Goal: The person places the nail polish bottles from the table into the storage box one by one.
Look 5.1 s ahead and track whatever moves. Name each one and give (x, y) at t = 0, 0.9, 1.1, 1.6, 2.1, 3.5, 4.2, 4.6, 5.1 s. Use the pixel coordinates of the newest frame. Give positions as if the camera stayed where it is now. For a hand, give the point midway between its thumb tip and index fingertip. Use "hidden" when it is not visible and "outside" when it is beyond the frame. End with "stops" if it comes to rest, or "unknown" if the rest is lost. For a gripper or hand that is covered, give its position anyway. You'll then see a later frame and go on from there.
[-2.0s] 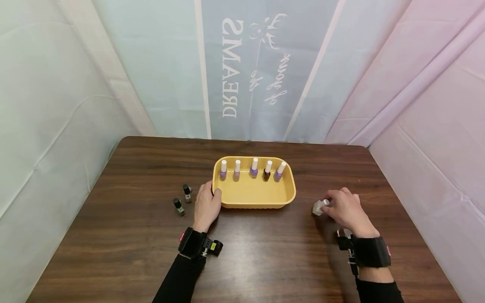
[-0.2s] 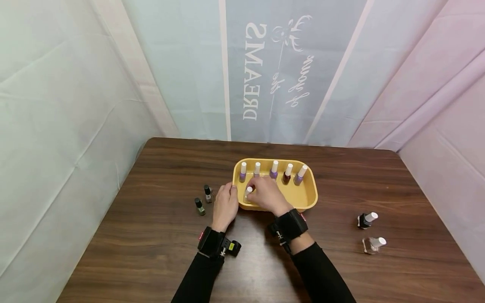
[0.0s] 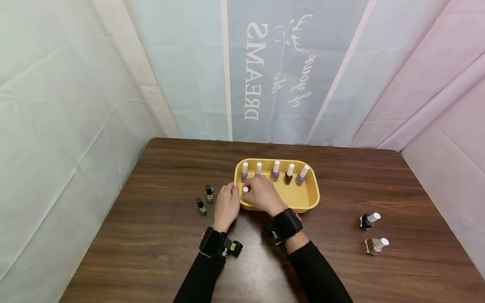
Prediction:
right hand: (248, 195) (246, 194) (246, 194) (246, 194) (257, 190) (392, 217) (380, 219) stops

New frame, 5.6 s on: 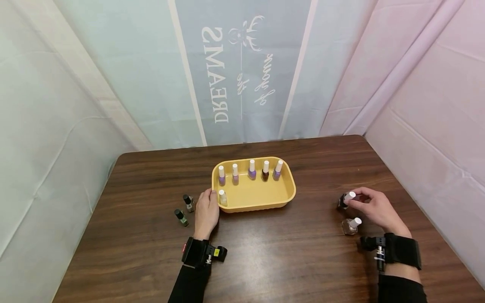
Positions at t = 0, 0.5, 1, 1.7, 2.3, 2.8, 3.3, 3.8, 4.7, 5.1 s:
black nail polish bottle with white cap: (346, 200) (347, 195) (337, 193) (317, 191) (301, 187) (293, 185) (266, 188) (254, 191) (239, 195) (238, 195)
right hand: (354, 201) (354, 196) (344, 195) (322, 192) (305, 189) (297, 186) (269, 188) (257, 192) (242, 196) (241, 197)

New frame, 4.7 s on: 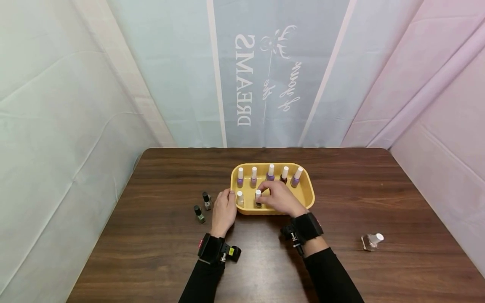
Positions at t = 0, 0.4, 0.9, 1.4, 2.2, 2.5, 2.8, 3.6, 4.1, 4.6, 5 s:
right hand: (261, 199) (259, 199) (259, 200) (259, 200) (259, 199) (263, 197) (270, 192) (331, 198) (385, 214) (395, 236) (385, 240)

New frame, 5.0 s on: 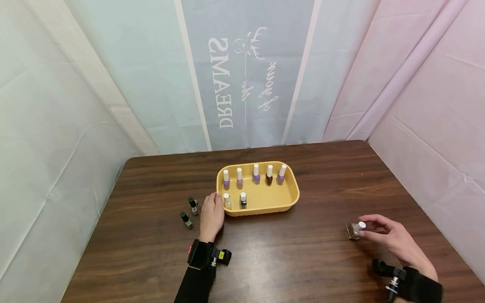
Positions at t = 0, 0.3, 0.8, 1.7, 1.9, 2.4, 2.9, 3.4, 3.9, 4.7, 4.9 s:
clear nail polish bottle with white cap: (355, 230) (355, 230) (355, 230) (355, 230) (355, 230) (353, 226) (344, 222) (333, 217) (324, 212) (311, 206) (304, 203)
right hand: (367, 228) (362, 229) (361, 228) (361, 229) (361, 229) (359, 225) (349, 222) (337, 217) (328, 212) (315, 207) (308, 205)

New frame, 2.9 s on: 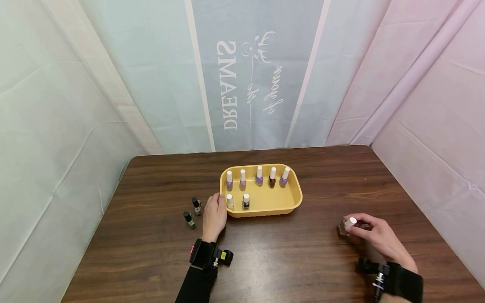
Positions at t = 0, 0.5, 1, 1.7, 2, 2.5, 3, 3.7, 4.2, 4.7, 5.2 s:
clear nail polish bottle with white cap: (347, 226) (336, 220) (327, 215) (315, 209) (308, 206) (297, 202) (286, 198) (274, 197) (267, 197) (263, 198) (261, 199)
right hand: (351, 226) (339, 221) (331, 216) (318, 210) (311, 208) (300, 204) (289, 200) (276, 199) (270, 199) (266, 199) (264, 200)

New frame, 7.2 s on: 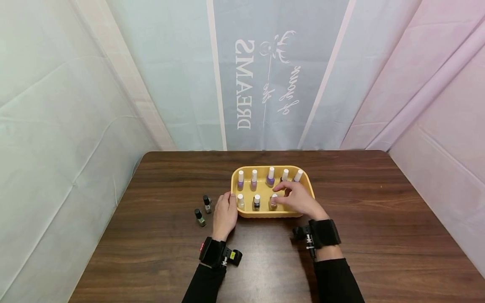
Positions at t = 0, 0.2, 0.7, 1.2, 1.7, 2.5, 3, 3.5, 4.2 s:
green nail polish bottle with black cap: (200, 217) (200, 217) (200, 217) (200, 217) (200, 217) (201, 218) (200, 218) (203, 217) (235, 211)
left hand: (236, 194) (236, 194) (236, 194) (236, 193) (207, 193) (204, 218) (203, 218) (206, 219) (240, 213)
right hand: (278, 198) (284, 191) (315, 184) (315, 190) stops

